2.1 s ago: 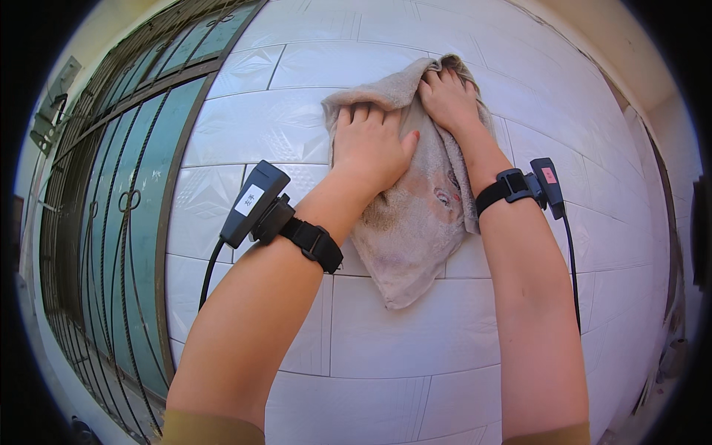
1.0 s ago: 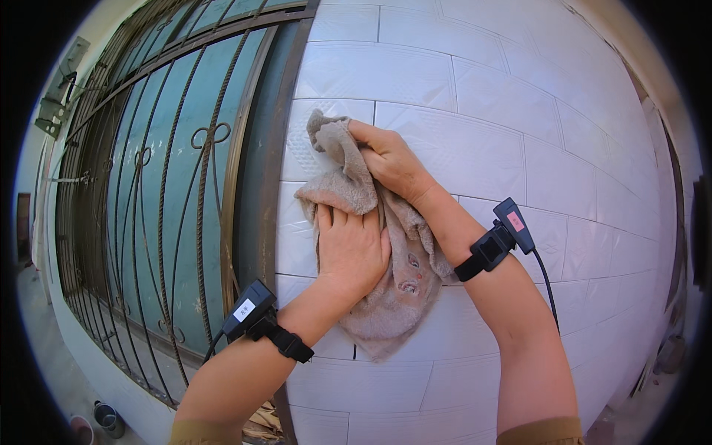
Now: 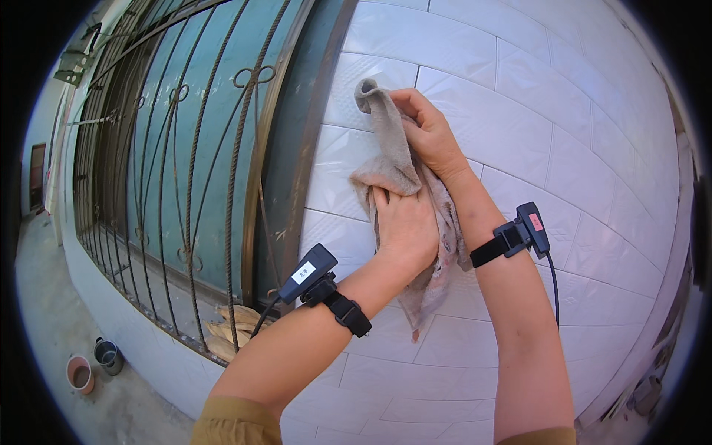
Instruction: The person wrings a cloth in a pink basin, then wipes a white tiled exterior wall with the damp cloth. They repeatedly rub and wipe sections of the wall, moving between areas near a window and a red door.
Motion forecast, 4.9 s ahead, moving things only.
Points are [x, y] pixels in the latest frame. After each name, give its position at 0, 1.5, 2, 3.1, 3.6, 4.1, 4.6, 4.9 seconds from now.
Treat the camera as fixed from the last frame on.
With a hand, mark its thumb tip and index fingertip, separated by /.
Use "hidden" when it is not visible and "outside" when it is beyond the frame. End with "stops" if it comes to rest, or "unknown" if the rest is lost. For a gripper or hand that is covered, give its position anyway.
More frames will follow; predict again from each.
grey-beige towel with cartoon face: [409, 206] [387, 224] [387, 222] [370, 195] [374, 208] [375, 209] [371, 199] [375, 199]
left hand: [429, 207]/[415, 174] [412, 208]/[417, 165] [403, 203]/[402, 165] [371, 181]/[360, 146] [375, 188]/[363, 153] [385, 192]/[371, 154] [384, 180]/[370, 144] [385, 188]/[374, 151]
right hand: [393, 124]/[380, 102] [462, 159]/[464, 152] [429, 163]/[458, 144] [392, 120]/[405, 94] [379, 120]/[383, 94] [403, 117]/[410, 95] [413, 107]/[422, 86] [415, 110]/[429, 93]

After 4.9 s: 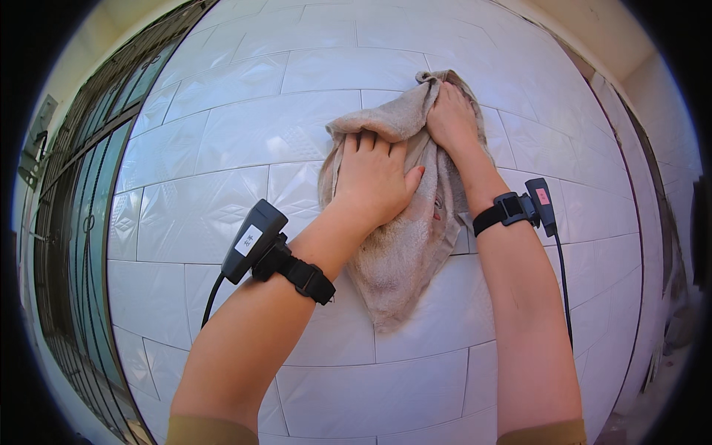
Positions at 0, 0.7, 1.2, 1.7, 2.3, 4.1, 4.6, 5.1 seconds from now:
grey-beige towel with cartoon face: [405, 198] [422, 187] [315, 202] [419, 229] [599, 349] [370, 311] [366, 373] [377, 437]
left hand: [419, 171]/[400, 133] [420, 166]/[402, 138] [310, 183]/[297, 151] [395, 234]/[376, 189] [573, 377]/[570, 347] [352, 272]/[323, 234] [368, 387]/[349, 341] outside/[371, 420]
right hand: [432, 94]/[440, 80] [427, 94]/[433, 70] [313, 115]/[320, 86] [401, 188]/[394, 140] [611, 318]/[621, 282] unknown

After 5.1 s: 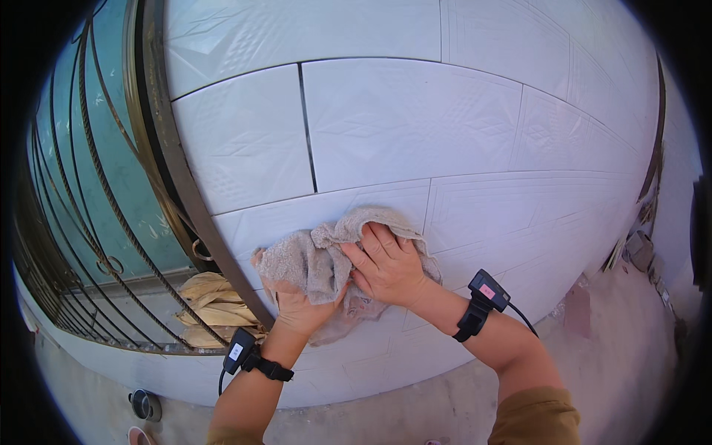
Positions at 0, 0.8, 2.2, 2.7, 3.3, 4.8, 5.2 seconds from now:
grey-beige towel with cartoon face: [343, 267] [452, 259] [353, 235] [325, 299] [337, 321] [287, 296] [364, 284]
left hand: [345, 282]/[336, 246] [429, 281]/[435, 261] [372, 275]/[340, 241] [340, 311]/[307, 291] [356, 322]/[341, 303] [338, 299]/[324, 287] [368, 298]/[363, 282]
right hand: [356, 270]/[345, 243] [454, 240]/[496, 213] [331, 216]/[278, 183] [310, 305]/[288, 294] [343, 329]/[326, 325] [259, 297]/[252, 291] [362, 237]/[348, 229]

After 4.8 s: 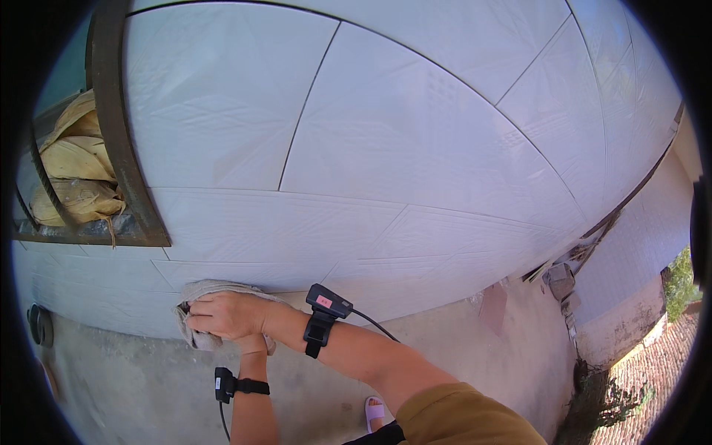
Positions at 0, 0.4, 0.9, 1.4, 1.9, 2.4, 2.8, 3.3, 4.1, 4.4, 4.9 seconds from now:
grey-beige towel with cartoon face: [222, 311] [288, 313] [448, 292] [409, 280] [390, 287] [389, 293] [382, 298] [371, 306] [340, 370] [341, 373] [360, 368]
left hand: [263, 306]/[251, 291] [290, 316]/[287, 300] [430, 301]/[416, 279] [399, 282]/[397, 284] [383, 289]/[383, 287] [381, 294]/[378, 297] [375, 300]/[374, 301] [364, 308]/[364, 307] [326, 363]/[324, 367] [317, 360]/[316, 360] [361, 376]/[350, 357]
right hand: [205, 329]/[199, 325] [292, 275]/[280, 266] [466, 229]/[470, 225] [429, 207]/[433, 232] [413, 218]/[412, 241] [407, 228]/[407, 250] [400, 234]/[403, 256] [391, 242]/[388, 260] [357, 355]/[362, 343] [353, 372]/[354, 366] [368, 358]/[362, 357]

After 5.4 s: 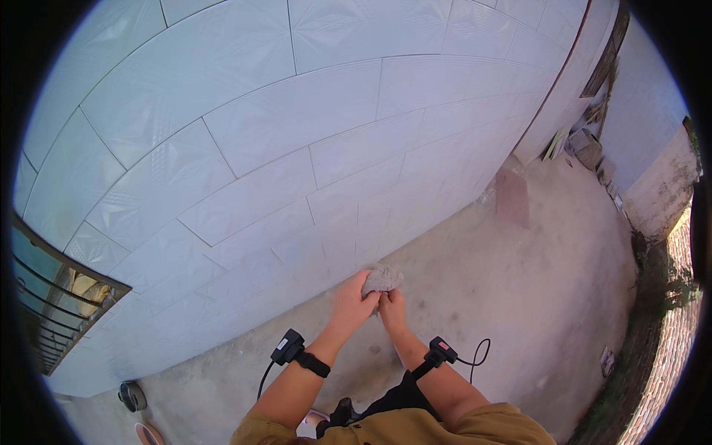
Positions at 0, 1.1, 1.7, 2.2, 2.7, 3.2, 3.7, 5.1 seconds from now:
grey-beige towel with cartoon face: [382, 281] [439, 202] [447, 181] [445, 166] [369, 171] [223, 234] [178, 271] [201, 291]
left hand: [377, 292]/[373, 274] [425, 219]/[428, 199] [416, 213]/[425, 186] [406, 208]/[398, 192] [324, 226]/[312, 220] [221, 288]/[211, 290] [190, 320]/[179, 319] [226, 333]/[210, 322]
right hand: [379, 289]/[375, 285] [439, 183]/[447, 180] [423, 175]/[430, 168] [410, 169]/[412, 159] [341, 180]/[339, 169] [206, 258]/[202, 249] [176, 301]/[175, 294] [190, 320]/[162, 276]

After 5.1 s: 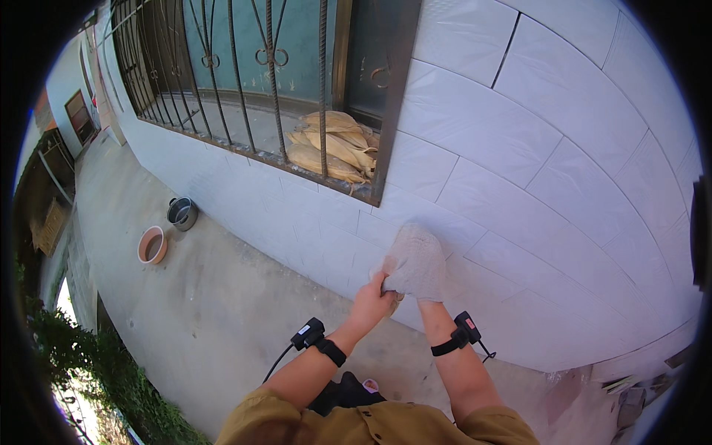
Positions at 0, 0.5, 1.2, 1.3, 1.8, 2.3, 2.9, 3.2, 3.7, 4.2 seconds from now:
grey-beige towel with cartoon face: [414, 265] [391, 232] [373, 249] [377, 252] [446, 243] [488, 283] [528, 288] [522, 261] [500, 271] [504, 265]
left hand: [394, 293]/[388, 277] [371, 257]/[370, 241] [354, 264]/[351, 258] [361, 267]/[358, 260] [416, 261]/[419, 249] [460, 290]/[463, 279] [489, 297]/[492, 284] [484, 274]/[487, 263] [468, 277]/[466, 270] [475, 274]/[478, 263]
right hand: [392, 269]/[406, 236] [378, 214]/[387, 206] [359, 232]/[369, 222] [361, 241]/[372, 229] [440, 217]/[446, 217] [487, 259]/[498, 266] [528, 268]/[542, 267] [513, 242]/[528, 240] [502, 241]/[515, 238] [507, 238]/[519, 234]

